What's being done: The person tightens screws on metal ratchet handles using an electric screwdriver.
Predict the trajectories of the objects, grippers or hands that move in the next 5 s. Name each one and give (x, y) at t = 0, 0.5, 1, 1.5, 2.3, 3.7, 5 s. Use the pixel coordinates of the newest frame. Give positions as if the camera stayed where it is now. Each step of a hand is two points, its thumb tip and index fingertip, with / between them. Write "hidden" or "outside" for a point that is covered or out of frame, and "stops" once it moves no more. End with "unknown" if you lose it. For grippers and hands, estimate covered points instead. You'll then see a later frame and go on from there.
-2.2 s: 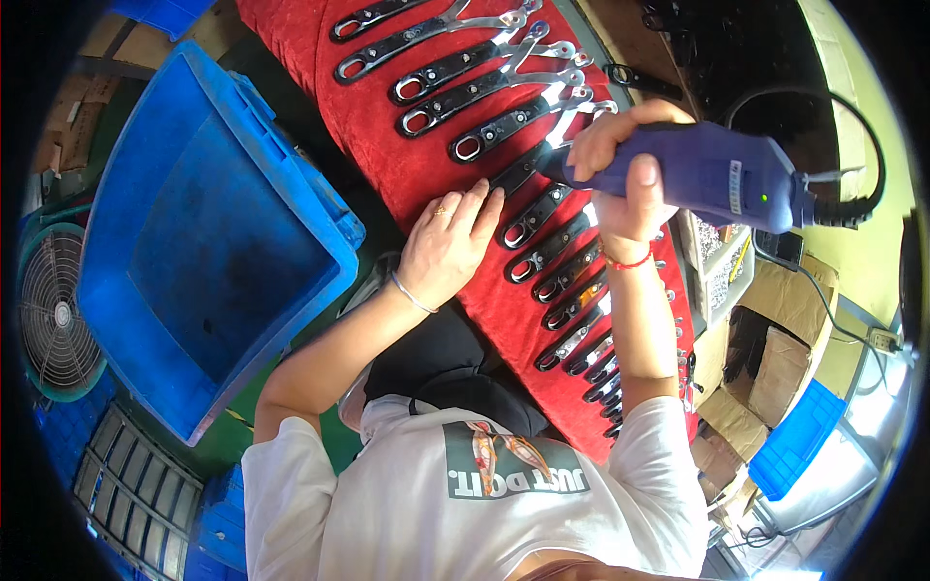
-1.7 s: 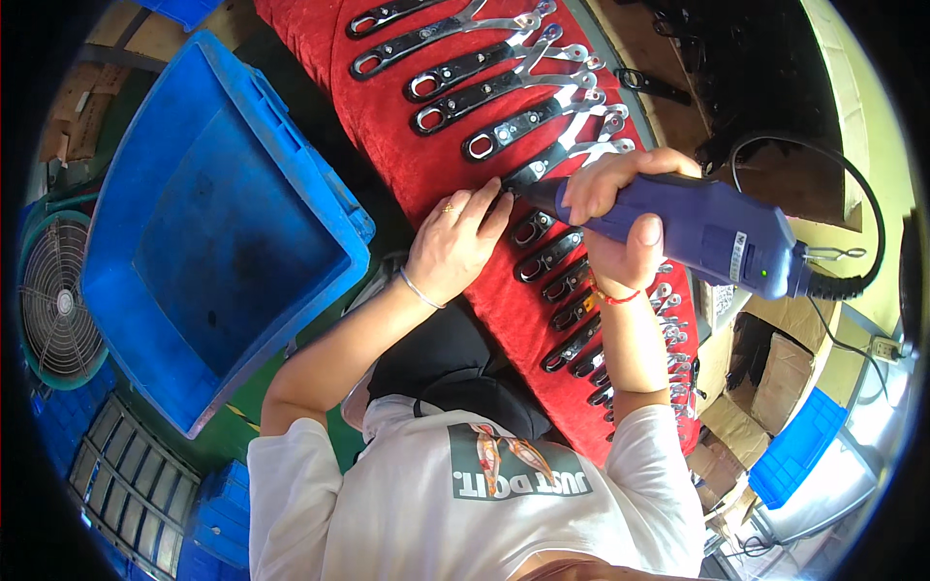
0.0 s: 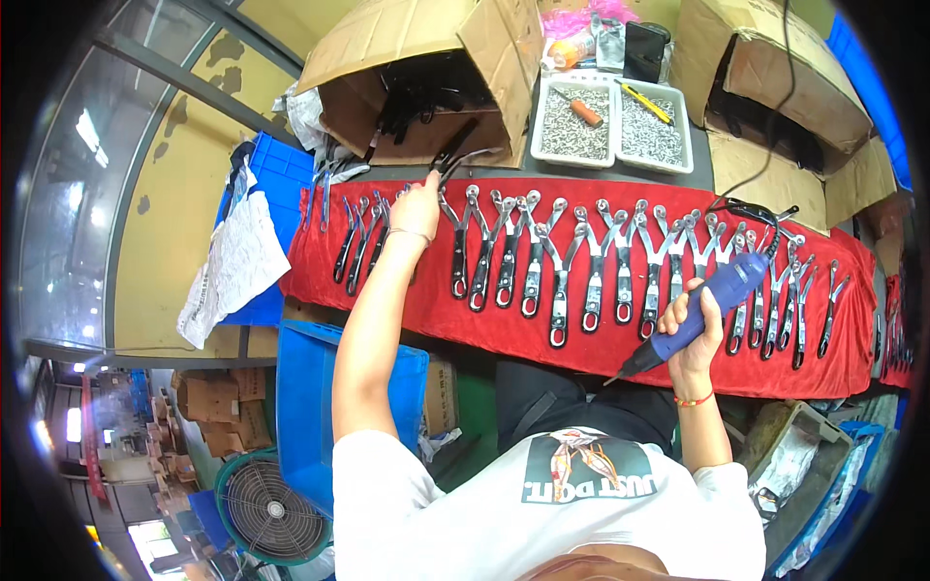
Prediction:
purple electric screwdriver: (695, 312) (673, 303) (684, 294) (708, 300) (707, 300) (619, 274) (398, 234)
black and chrome forked ratchet handle: (440, 168) (428, 259) (439, 271) stops
left hand: (432, 195)/(433, 175) (439, 280)/(437, 288) (549, 183)/(548, 170) (572, 135)/(569, 135) (608, 144)/(611, 133) (450, 275)/(445, 270) (465, 302)/(452, 283)
right hand: (713, 287)/(697, 281) (689, 279)/(672, 276) (689, 277)/(672, 273) (721, 274)/(703, 271) (717, 281)/(698, 276) (630, 239)/(610, 240) (391, 248)/(394, 224)

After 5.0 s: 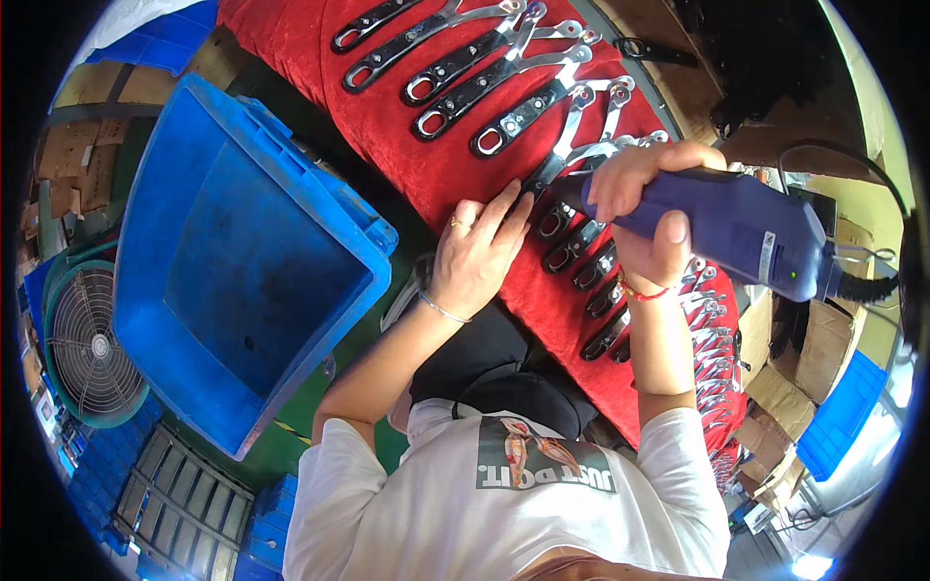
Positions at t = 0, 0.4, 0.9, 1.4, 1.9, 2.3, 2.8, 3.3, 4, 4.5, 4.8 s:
purple electric screwdriver: (705, 222) (696, 192) (699, 90) (691, 75) (664, 94) (646, 93) (640, 31) outside (548, 12) outside outside
left hand: (519, 228)/(531, 199) (518, 231)/(529, 199) (502, 166)/(515, 133) (496, 169)/(512, 134) (499, 167)/(509, 138) (499, 169)/(509, 139) (486, 156)/(488, 125) (458, 151)/(464, 113) (458, 149)/(463, 120) (465, 147)/(463, 119) (478, 119)/(451, 81)
right hand: (678, 227)/(670, 152) (663, 206)/(630, 141) (692, 82)/(677, 31) (668, 78)/(646, 28) (652, 99)/(628, 31) (652, 116)/(619, 38) (637, 21)/outside outside (524, 20)/outside (511, 17)/outside outside

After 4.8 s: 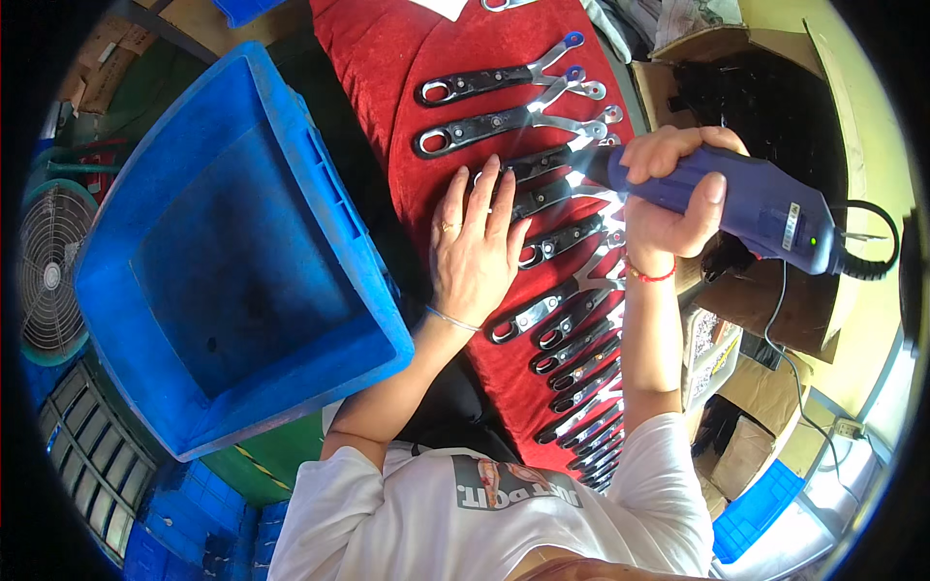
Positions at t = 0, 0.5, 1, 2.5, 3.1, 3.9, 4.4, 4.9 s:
purple electric screwdriver: (719, 196) (702, 188) (686, 193) (669, 99) (655, 107) (690, 68) (658, 49) (643, 31)
left hand: (522, 223)/(514, 179) (524, 223)/(513, 182) (521, 227)/(513, 187) (434, 165)/(452, 141) (436, 158)/(447, 141) (439, 135)/(455, 109) (432, 113)/(454, 89) (438, 114)/(451, 97)
right hand: (724, 192)/(711, 125) (702, 182)/(687, 113) (694, 197)/(673, 119) (636, 90)/(617, 46) (597, 97)/(578, 46) (647, 46)/(635, 12) (627, 24)/outside (594, 9)/outside

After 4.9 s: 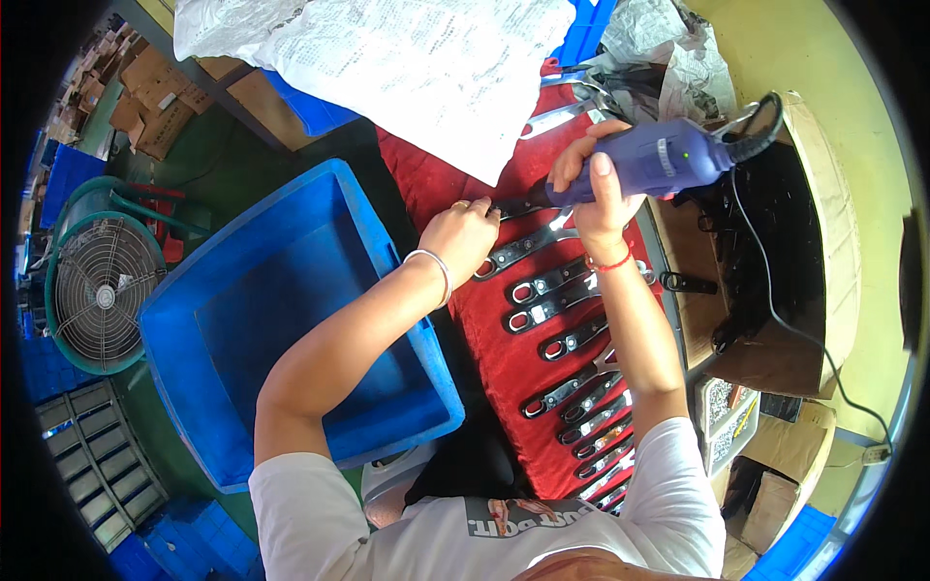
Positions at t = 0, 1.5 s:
purple electric screwdriver: (632, 166) (607, 159)
right hand: (595, 156)/(594, 126) (547, 158)/(554, 134)

